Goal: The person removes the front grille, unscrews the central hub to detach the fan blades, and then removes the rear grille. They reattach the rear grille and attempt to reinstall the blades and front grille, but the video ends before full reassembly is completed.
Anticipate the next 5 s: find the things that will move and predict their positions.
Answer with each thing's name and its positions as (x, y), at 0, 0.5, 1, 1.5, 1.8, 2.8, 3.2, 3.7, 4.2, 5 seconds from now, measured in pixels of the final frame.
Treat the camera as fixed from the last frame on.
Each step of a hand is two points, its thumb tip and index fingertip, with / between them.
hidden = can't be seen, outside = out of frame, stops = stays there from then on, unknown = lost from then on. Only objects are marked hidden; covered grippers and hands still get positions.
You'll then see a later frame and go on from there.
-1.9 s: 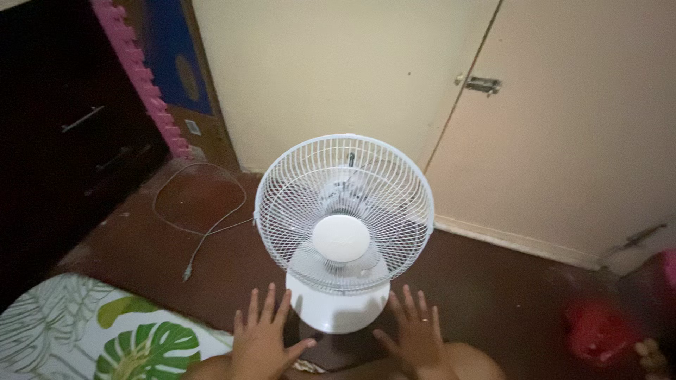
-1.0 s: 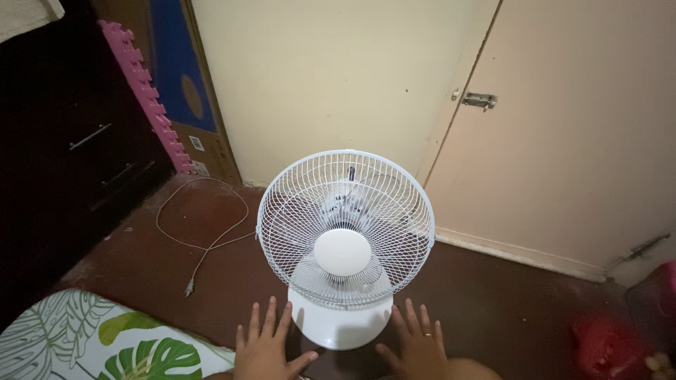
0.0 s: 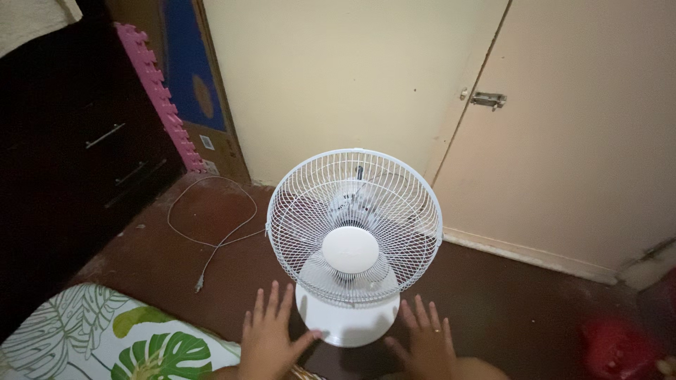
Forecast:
left hand: (318, 334)/(285, 292) (278, 241)/(253, 222) (292, 236)/(272, 220) (297, 241)/(271, 226) (300, 243)/(271, 228) (269, 242)/(264, 223) (267, 244)/(265, 230) (266, 244)/(264, 228) (264, 245)/(257, 223) (357, 299)/(347, 302)
right hand: (389, 340)/(408, 307) (450, 240)/(435, 232) (443, 227)/(426, 223) (443, 229)/(427, 233) (449, 229)/(432, 222) (445, 229)/(427, 230) (444, 231)/(426, 234) (398, 191)/(414, 159) (365, 195)/(386, 148) (367, 196)/(386, 151)

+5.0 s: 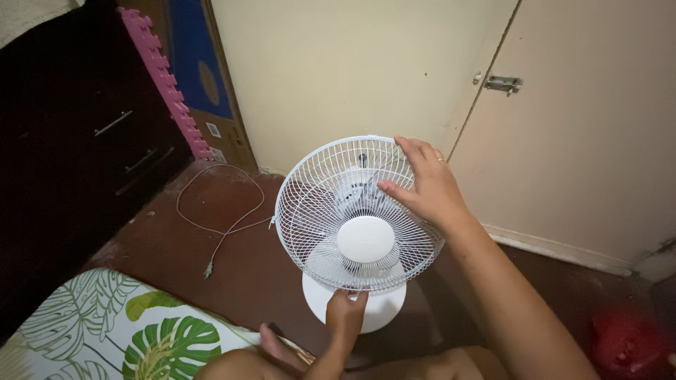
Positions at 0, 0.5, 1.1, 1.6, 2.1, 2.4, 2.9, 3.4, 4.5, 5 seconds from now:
white wire front fan grille: (364, 224) (364, 224) (365, 225) (366, 226) (367, 223) (367, 224) (367, 223) (375, 247) (390, 340) (405, 339)
left hand: (366, 289)/(356, 292) (363, 292)/(357, 298) (285, 258)/(293, 251) (309, 223)/(274, 197) (309, 224)/(273, 196) (314, 225)/(278, 194) (318, 226)/(277, 193) (314, 260)/(268, 221) (310, 344)/(306, 309) (326, 335)/(322, 307)
right hand: (379, 185)/(399, 138) (377, 187)/(397, 138) (378, 187)/(398, 139) (385, 187)/(407, 140) (446, 224)/(455, 213) (432, 226)/(446, 210) (434, 223)/(448, 210) (463, 252)/(467, 234) (470, 334)/(473, 313) (481, 322)/(481, 322)

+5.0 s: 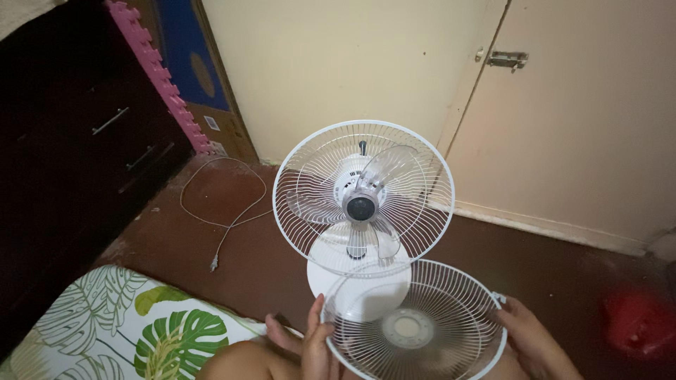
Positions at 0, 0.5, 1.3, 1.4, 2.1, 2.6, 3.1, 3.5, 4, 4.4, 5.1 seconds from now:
white wire front fan grille: (410, 325) (442, 292) (464, 282) (466, 282) (459, 289) stops
left hand: (330, 323)/(326, 296) (301, 305)/(305, 293) (294, 244)/(293, 234) (293, 244)/(294, 234) (291, 246)/(295, 238) (293, 245)/(297, 239) (293, 245)/(298, 238) (295, 246)/(299, 239) (302, 224)/(297, 222) (307, 217)/(304, 218) (306, 219)/(305, 221)
right hand: (487, 308)/(487, 308) (518, 289)/(515, 288) (525, 307)/(519, 303) (526, 309)/(521, 302) (511, 327)/(508, 327) (504, 328)/(509, 340) (506, 242)/(521, 233) (439, 201)/(444, 196) (444, 199)/(444, 194) (444, 201)/(447, 196) (371, 225)/(357, 205)

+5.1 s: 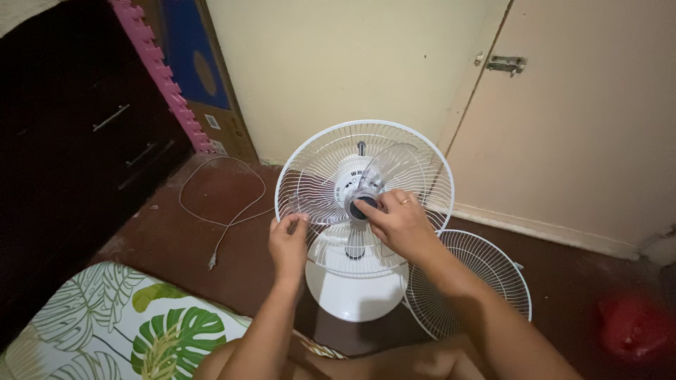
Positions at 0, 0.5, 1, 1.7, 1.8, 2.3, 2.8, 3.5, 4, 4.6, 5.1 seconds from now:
right hand: (372, 224)/(358, 204) (364, 221)/(362, 203) (355, 219)/(378, 208) (361, 220)/(372, 204) (358, 219)/(371, 203) (362, 225)/(365, 201) (361, 220)/(373, 206) (370, 229)/(361, 207) (353, 214)/(372, 206) (369, 225)/(364, 205) (355, 220)/(377, 207)

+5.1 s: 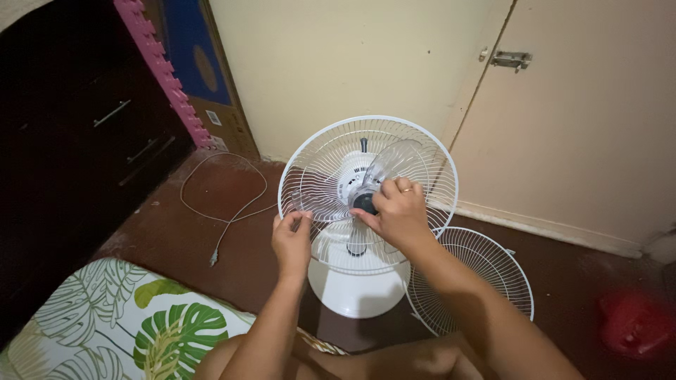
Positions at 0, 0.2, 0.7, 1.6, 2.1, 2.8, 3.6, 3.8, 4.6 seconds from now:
black round blade cap: (365, 204) (365, 205) (364, 204) (365, 203) (364, 204) (352, 277) (374, 285) (376, 288) hidden
right hand: (356, 216)/(378, 203) (366, 222)/(368, 197) (360, 215)/(375, 207) (375, 224)/(362, 202) (361, 217)/(378, 213) (358, 291)/(366, 282) (379, 288)/(377, 285) stops

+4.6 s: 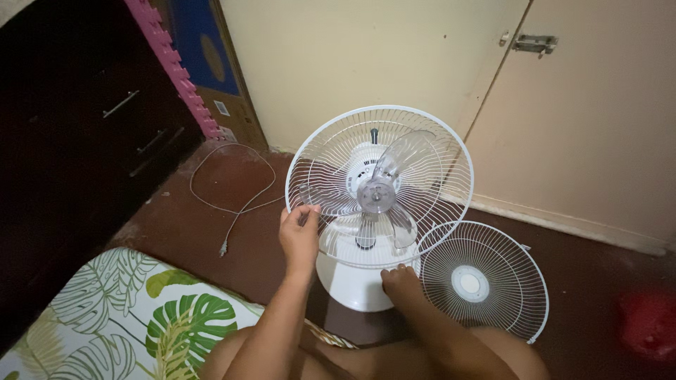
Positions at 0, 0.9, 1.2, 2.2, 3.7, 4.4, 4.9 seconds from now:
clear plastic fan blades: (376, 195) (376, 195) (376, 195) (378, 195) (305, 220) (238, 252) (287, 251)
left hand: (316, 208)/(315, 212) (317, 208)/(313, 213) (316, 207)/(313, 212) (375, 202)/(371, 173) (301, 225)/(295, 194) (234, 253)/(230, 246) (287, 251)/(276, 245)
right hand: (387, 282)/(389, 281) (458, 182)/(474, 168) (458, 180)/(460, 173) stops

